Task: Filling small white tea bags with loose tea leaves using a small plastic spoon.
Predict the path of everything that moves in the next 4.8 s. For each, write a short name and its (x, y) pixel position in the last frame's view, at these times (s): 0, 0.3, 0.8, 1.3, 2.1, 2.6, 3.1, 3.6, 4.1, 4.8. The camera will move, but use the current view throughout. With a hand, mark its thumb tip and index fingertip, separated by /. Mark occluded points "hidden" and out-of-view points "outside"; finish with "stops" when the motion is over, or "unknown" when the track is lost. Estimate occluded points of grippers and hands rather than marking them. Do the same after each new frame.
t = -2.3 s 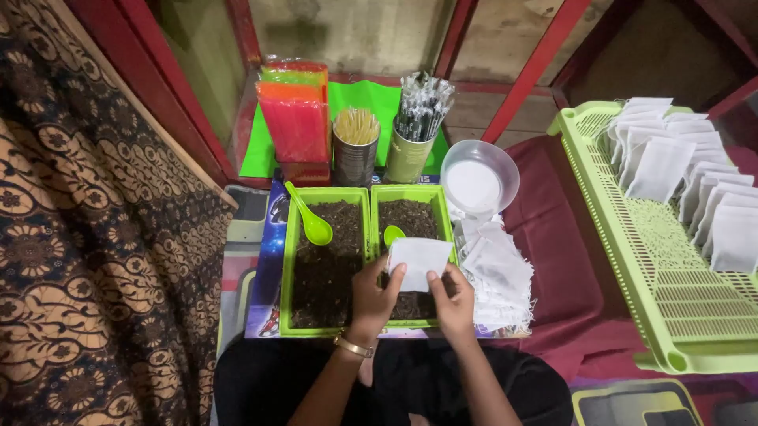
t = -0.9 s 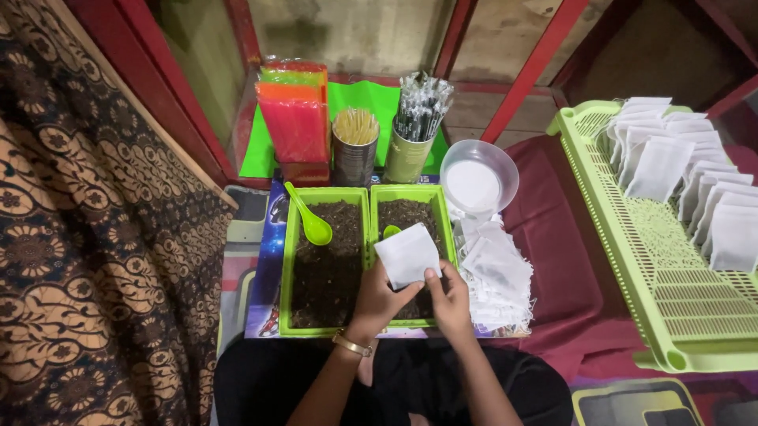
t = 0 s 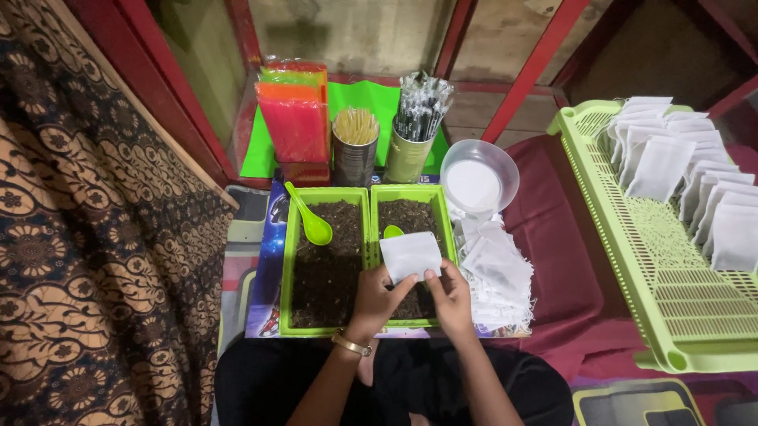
white tea bag: (411, 257) (409, 260) (410, 264) (439, 257) (502, 142) (495, 131) (496, 130) (534, 119) outside outside
left hand: (415, 276)/(406, 281) (416, 271)/(409, 279) (415, 266)/(407, 267) (416, 271)/(412, 271) (470, 152)/(468, 156) (466, 148)/(468, 138) (475, 146)/(472, 141) (503, 142)/(513, 132) (690, 172)/(693, 162) (741, 245)/(733, 244)
right hand: (426, 274)/(424, 264) (427, 272)/(421, 270) (430, 276)/(424, 273) (447, 266)/(441, 257) (503, 156)/(504, 155) (500, 151)/(504, 140) (496, 142)/(496, 128) (520, 137)/(517, 133) (754, 163)/outside outside

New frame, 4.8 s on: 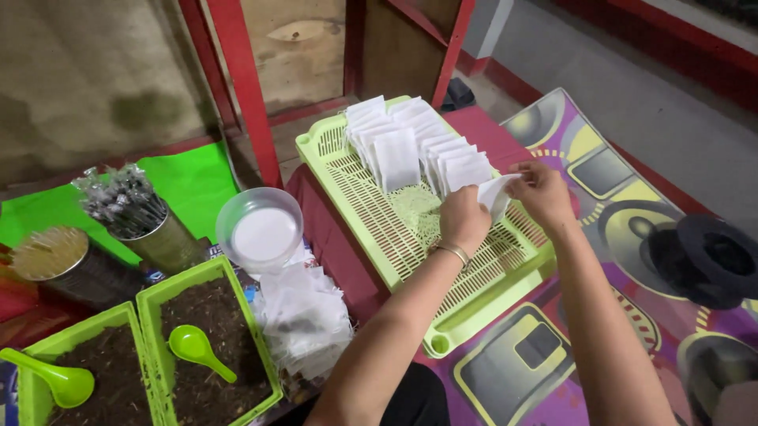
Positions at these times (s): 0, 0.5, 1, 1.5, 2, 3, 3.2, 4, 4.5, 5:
white tea bag: (496, 196) (492, 198) (486, 212) stops
white tea bag: hidden hidden hidden hidden (360, 318) (211, 330) (221, 332) (238, 327) (225, 333) (216, 345)
left hand: (480, 203)/(478, 203) (484, 202)/(471, 170) (316, 307)/(320, 297) (348, 344)/(348, 314) (362, 335)/(354, 311) (204, 349)/(221, 362) (216, 357)/(225, 338) (237, 357)/(238, 343) (230, 361)/(231, 344) (218, 367)/(226, 351)
right hand: (509, 187)/(509, 171) (505, 196)/(497, 175) (354, 323)/(344, 306) (360, 326)/(360, 307) (362, 307)/(361, 303) (225, 355)/(226, 353) (233, 344)/(224, 345) (235, 349)/(236, 345) (234, 359)/(229, 358) (236, 365)/(225, 359)

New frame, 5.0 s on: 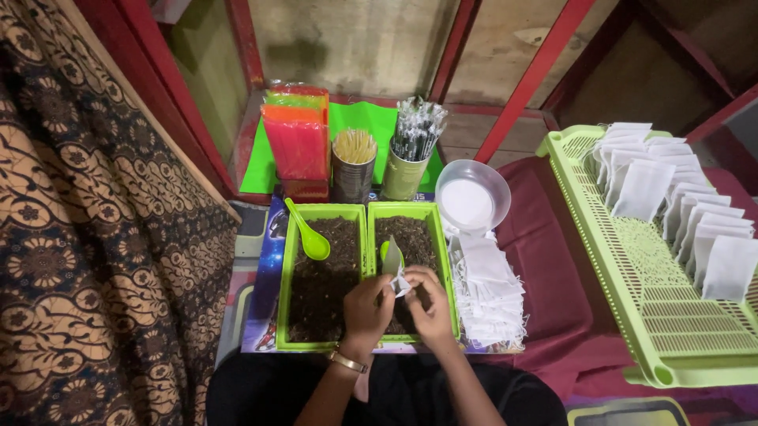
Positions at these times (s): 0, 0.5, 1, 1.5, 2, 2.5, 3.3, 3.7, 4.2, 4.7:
white tea bag: (394, 267) (393, 268) (404, 286) (402, 300) (415, 300) (416, 299) (405, 300) (408, 300) (421, 291) (419, 276)
left hand: (388, 285)/(395, 276) (397, 286)/(401, 276) (394, 280)/(395, 276) (399, 284)/(387, 290) (428, 312)/(410, 285) (413, 301)/(407, 299) (398, 286)/(397, 292) (419, 296)/(405, 289) (422, 317)/(420, 269) (409, 303)/(396, 250)
right hand: (404, 291)/(401, 281) (410, 286)/(407, 281) (411, 283)/(414, 284) (417, 284)/(408, 289) (432, 277)/(422, 275) (427, 282)/(420, 277) (417, 284)/(407, 283) (423, 282)/(412, 288) (446, 278)/(434, 274) (448, 277)/(443, 272)

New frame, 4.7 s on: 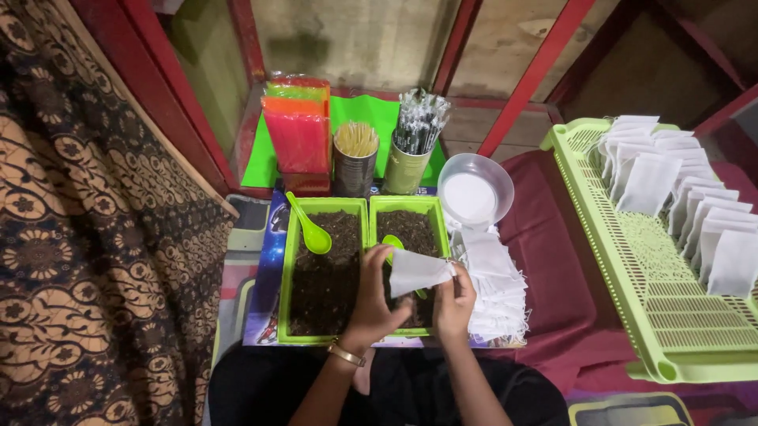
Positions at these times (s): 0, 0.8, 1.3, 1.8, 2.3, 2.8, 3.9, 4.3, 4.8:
white tea bag: (418, 272) (393, 284) (382, 292) (382, 287) (376, 276) (379, 269) (384, 269) (385, 269) (376, 264)
green plastic spoon: (394, 247) (394, 247) (394, 247) (406, 261) (415, 244) (405, 263) (418, 262) (411, 256) (408, 264)
left hand: (408, 299)/(395, 246) (395, 282)/(394, 255) (395, 282)/(385, 259) (390, 283)/(382, 256) (381, 270)/(373, 248) (384, 269)/(376, 244) (384, 280)/(377, 247) (390, 276)/(376, 245) (385, 270)/(378, 242)
right hand: (447, 273)/(442, 268) (400, 297)/(399, 289) (412, 283)/(419, 266) (428, 280)/(425, 270) (432, 270)/(424, 260) (425, 278)/(414, 276) (452, 292)/(448, 285) (434, 302)/(431, 297) (441, 273)/(434, 264)

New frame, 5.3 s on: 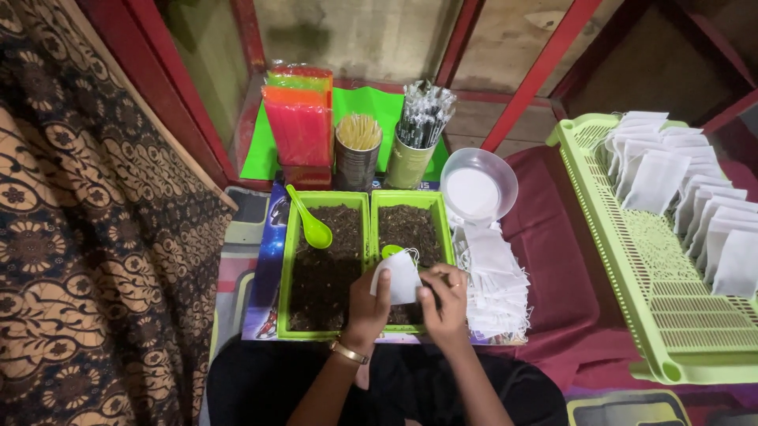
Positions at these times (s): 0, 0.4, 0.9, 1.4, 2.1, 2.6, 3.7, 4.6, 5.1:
white tea bag: (397, 278) (418, 265) (416, 263) (412, 262) (412, 268) (415, 278) (420, 292) (421, 277) (421, 276)
left hand: (389, 267)/(395, 272) (423, 299)/(408, 285) (405, 285)/(406, 279) (416, 284)/(409, 280) (408, 276)/(406, 289) (406, 282)/(413, 262) (406, 295)/(414, 282) (408, 276)/(393, 296) (410, 280)/(398, 287)
right hand: (421, 286)/(416, 278) (440, 278)/(432, 284) (416, 285)/(422, 277) (415, 287)/(418, 281) (419, 286)/(417, 282) (425, 283)/(423, 282) (433, 278)/(428, 277) (426, 280)/(424, 286) (429, 277)/(427, 287)

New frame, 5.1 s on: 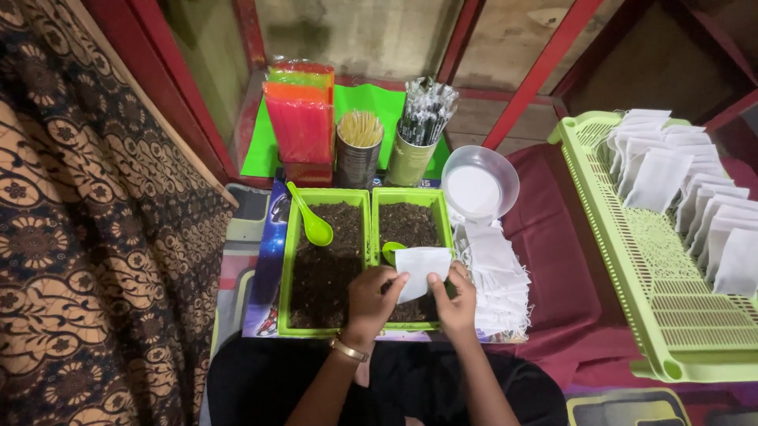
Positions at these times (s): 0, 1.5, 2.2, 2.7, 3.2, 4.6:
white tea bag: (422, 272) (416, 262) (419, 255) (423, 259) (422, 255) (418, 265)
left hand: (411, 276)/(399, 283) (413, 271)/(399, 282) (411, 279)/(407, 266) (412, 279)/(409, 274) (412, 274)/(401, 282) (417, 275)/(408, 282)
right hand: (430, 273)/(428, 283) (416, 282)/(419, 275) (420, 279)/(423, 268) (413, 284)/(416, 276) (417, 281)/(420, 272) (426, 277)/(423, 284)

